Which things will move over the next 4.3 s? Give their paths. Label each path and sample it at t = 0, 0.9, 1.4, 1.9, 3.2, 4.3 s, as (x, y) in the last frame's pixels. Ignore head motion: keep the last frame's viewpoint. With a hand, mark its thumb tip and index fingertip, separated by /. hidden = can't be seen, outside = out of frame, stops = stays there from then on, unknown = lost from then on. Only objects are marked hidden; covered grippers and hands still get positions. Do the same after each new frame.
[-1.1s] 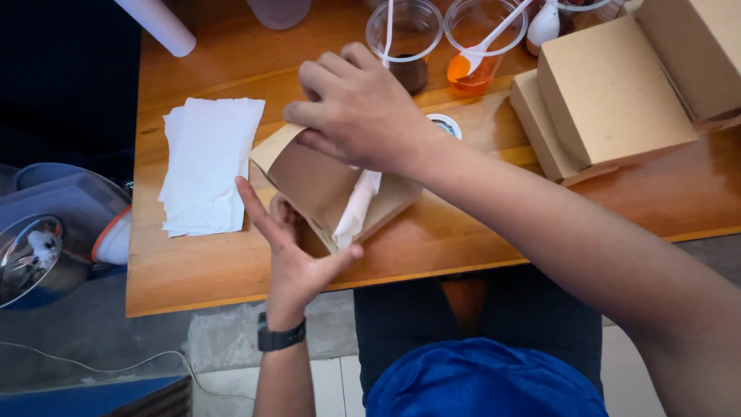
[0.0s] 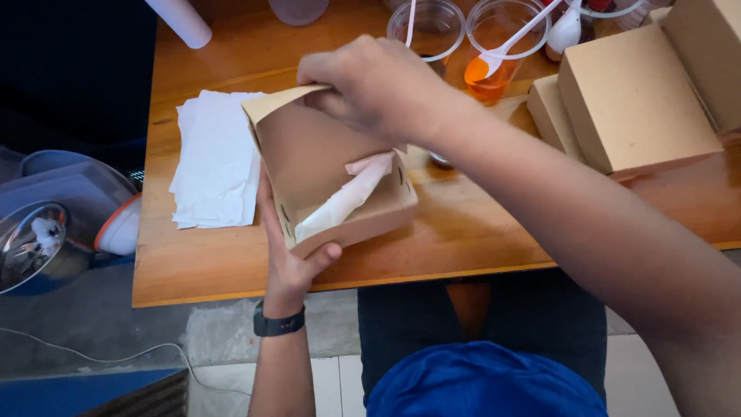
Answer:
brown cardboard takeaway box: (336, 183) (351, 174) (350, 176) (351, 163) stops
small sealed sauce cup with printed lid: (441, 158) (441, 158) (437, 146) (438, 132) (387, 198) (398, 192)
left hand: (337, 253)/(265, 169) (371, 248)/(296, 180) (342, 274)/(301, 165) (357, 241)/(316, 173) (368, 247)/(318, 164) (368, 244)/(319, 162)
right hand: (315, 97)/(318, 89) (459, 129)/(438, 117) (452, 166)/(431, 134) (454, 158)/(435, 99) (410, 201)/(378, 178) (407, 198)/(405, 191)

